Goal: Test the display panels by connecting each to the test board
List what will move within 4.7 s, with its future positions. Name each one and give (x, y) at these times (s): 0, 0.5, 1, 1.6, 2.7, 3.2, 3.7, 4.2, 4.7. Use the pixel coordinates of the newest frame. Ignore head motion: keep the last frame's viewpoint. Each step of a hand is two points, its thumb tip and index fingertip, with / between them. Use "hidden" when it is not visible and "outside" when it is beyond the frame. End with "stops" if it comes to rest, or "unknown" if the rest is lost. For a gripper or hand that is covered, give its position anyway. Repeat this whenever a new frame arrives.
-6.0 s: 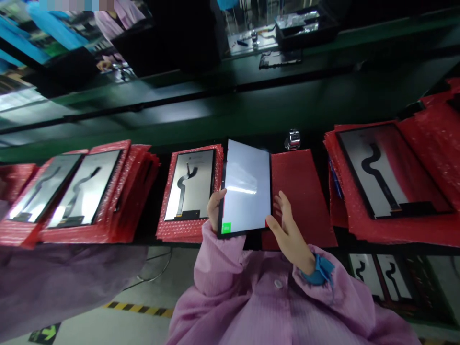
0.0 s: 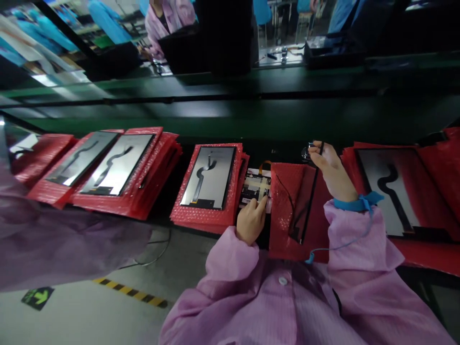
display panel with black flex cable: (308, 195) (311, 203) (307, 203) (302, 203) (301, 200) (301, 200) (299, 204) (305, 200) (270, 194)
red bubble wrap sleeve: (291, 211) (291, 211) (291, 211) (291, 211) (291, 211) (291, 211) (291, 211) (306, 204) (272, 198)
orange test board ribbon cable: (264, 165) (264, 165) (264, 165) (264, 165) (270, 179) (270, 179) (268, 158) stops
left hand: (262, 207)/(266, 197) (268, 213)/(270, 199) (273, 215)/(279, 198) (271, 211)/(282, 205) (274, 183)/(272, 191) (274, 184)/(273, 192) (284, 218)/(281, 201) (296, 235)/(279, 199) (240, 208)/(235, 213)
right hand: (310, 153)/(312, 144) (320, 163)/(320, 159) unknown

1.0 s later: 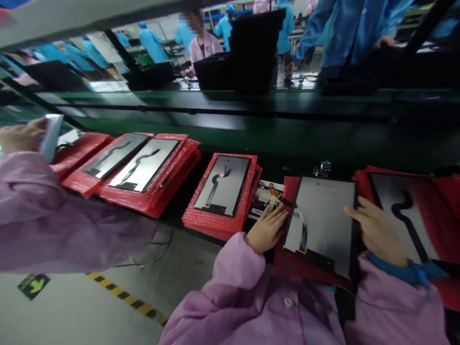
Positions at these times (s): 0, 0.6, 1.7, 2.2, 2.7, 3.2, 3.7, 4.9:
display panel with black flex cable: (318, 221) (313, 221) (312, 217) (312, 217) (308, 221) (316, 218) (283, 207) (227, 184)
red bubble wrap sleeve: (313, 240) (313, 240) (313, 240) (313, 240) (313, 240) (319, 221) (287, 211) (226, 191)
red bubble wrap sleeve: (413, 230) (413, 230) (413, 230) (413, 230) (413, 230) (413, 230) (413, 230) (428, 236)
orange test board ribbon cable: (274, 191) (274, 191) (284, 192) (282, 193) (283, 172) stops
left hand: (282, 230)/(289, 213) (280, 225)/(292, 220) (286, 197)/(283, 205) (286, 198)/(283, 206) (295, 233)/(293, 216) (304, 253)/(290, 213) (252, 217)/(246, 222) (340, 243)/(338, 234)

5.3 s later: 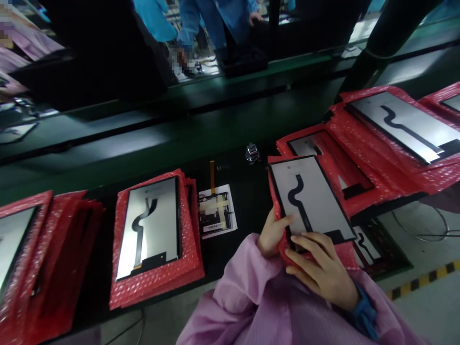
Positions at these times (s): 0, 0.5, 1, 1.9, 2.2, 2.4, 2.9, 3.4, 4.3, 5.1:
display panel with black flex cable: (309, 201) (268, 213) (269, 204) (263, 202) stops
red bubble wrap sleeve: (310, 215) (270, 224) (268, 215) (262, 210) stops
orange test board ribbon cable: (212, 176) (212, 176) (212, 176) (209, 176) (199, 168) (200, 170) (216, 174) (231, 187) (235, 194) (238, 194)
left hand: (300, 214)/(294, 204) (259, 225)/(255, 217) (246, 216)/(245, 211) (213, 178)/(198, 166) (198, 168)/(199, 166) (196, 168)/(204, 173) (217, 173)/(222, 178) (234, 188)/(235, 192) (237, 196)/(238, 202) (237, 197)/(238, 203)
right hand: (294, 259)/(288, 250) (289, 205)/(287, 197) (287, 205)/(288, 199) (254, 214)/(252, 187) (254, 212)/(253, 186) (253, 213)/(252, 186) (249, 210)/(250, 180) (245, 190)/(245, 203) (242, 200)/(245, 205) (241, 201)/(246, 204)

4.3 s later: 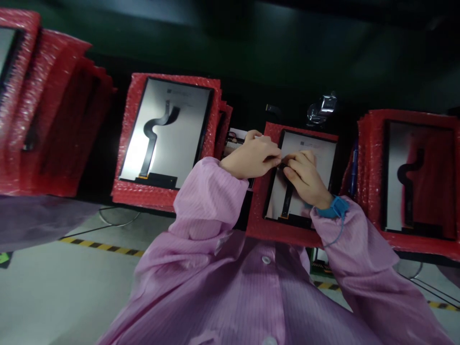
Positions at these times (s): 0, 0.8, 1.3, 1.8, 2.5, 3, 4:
orange test board ribbon cable: (275, 154) (276, 156) (277, 156) (278, 157) (256, 145) stops
left hand: (278, 159)/(274, 166) (277, 160)/(273, 167) (278, 161)/(273, 166) (282, 163)/(276, 166) (247, 176)/(250, 170) (248, 185)/(255, 171) (264, 211)/(273, 195)
right hand: (284, 168)/(280, 173) (284, 169)/(281, 174) (284, 170)/(280, 173) (284, 171)/(279, 174) (307, 158)/(292, 153) (314, 156)/(296, 150) (345, 229)/(351, 201)

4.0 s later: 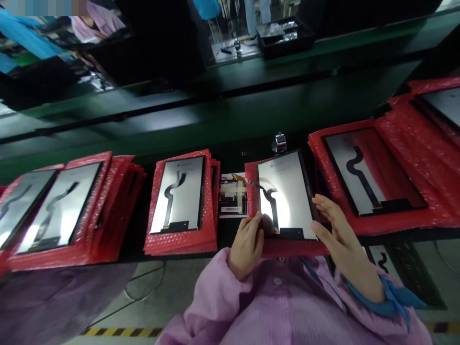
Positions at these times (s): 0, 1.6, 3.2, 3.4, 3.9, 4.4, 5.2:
display panel with black flex cable: (285, 196) (250, 185) (253, 184) (253, 187) (257, 187) (254, 183) (252, 184)
clear protective film: hidden hidden hidden hidden (254, 165) (241, 181) (246, 176)
left hand: (258, 230)/(263, 215) (219, 190)/(241, 185) (214, 196)/(232, 188) (216, 197)/(229, 190) (217, 200)/(231, 189) (220, 195)/(235, 187) (219, 188)/(239, 180)
right hand: (311, 221)/(315, 199) (253, 224)/(257, 190) (283, 162)/(278, 139) (288, 135)/(286, 131) (289, 168)/(287, 182) (251, 183)/(258, 191) (263, 163)/(255, 158)

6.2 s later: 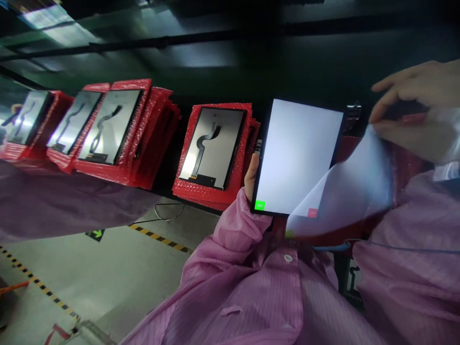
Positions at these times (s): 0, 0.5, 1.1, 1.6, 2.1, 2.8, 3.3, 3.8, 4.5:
display panel with black flex cable: (298, 158) (312, 169) (337, 182) (341, 195) (324, 187) (322, 185) (322, 185) (322, 185) (329, 184)
orange test board ribbon cable: hidden (283, 138) (283, 138) (283, 138) (283, 138) (283, 162) (282, 162) (287, 128) (287, 128)
left hand: (255, 153)/(284, 152) (317, 164)/(327, 151) (271, 188)/(276, 178) (283, 202)/(284, 182) (281, 199)/(288, 175) (283, 160)/(286, 159) (287, 165)/(282, 174) (254, 159)/(253, 141) (297, 218)/(294, 189)

